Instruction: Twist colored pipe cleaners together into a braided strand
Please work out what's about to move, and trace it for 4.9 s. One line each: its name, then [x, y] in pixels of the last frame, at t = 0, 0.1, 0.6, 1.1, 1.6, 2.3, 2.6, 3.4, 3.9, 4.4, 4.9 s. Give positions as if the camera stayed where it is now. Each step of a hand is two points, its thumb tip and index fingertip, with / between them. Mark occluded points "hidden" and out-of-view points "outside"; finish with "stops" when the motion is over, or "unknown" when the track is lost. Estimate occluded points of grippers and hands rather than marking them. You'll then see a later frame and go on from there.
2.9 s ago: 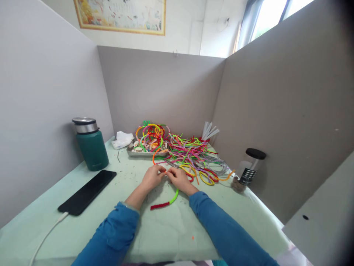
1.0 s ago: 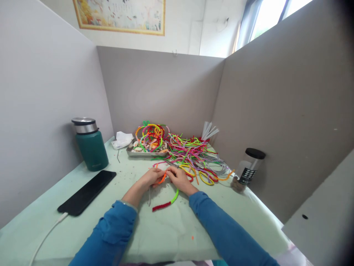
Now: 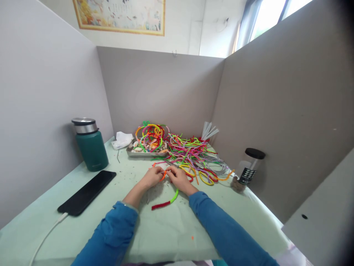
left hand: [164, 175]/[165, 176] [163, 175]/[165, 176] [164, 175]/[165, 176] [164, 172]/[166, 175] [163, 164]/[163, 179] [166, 172]/[164, 174] stops

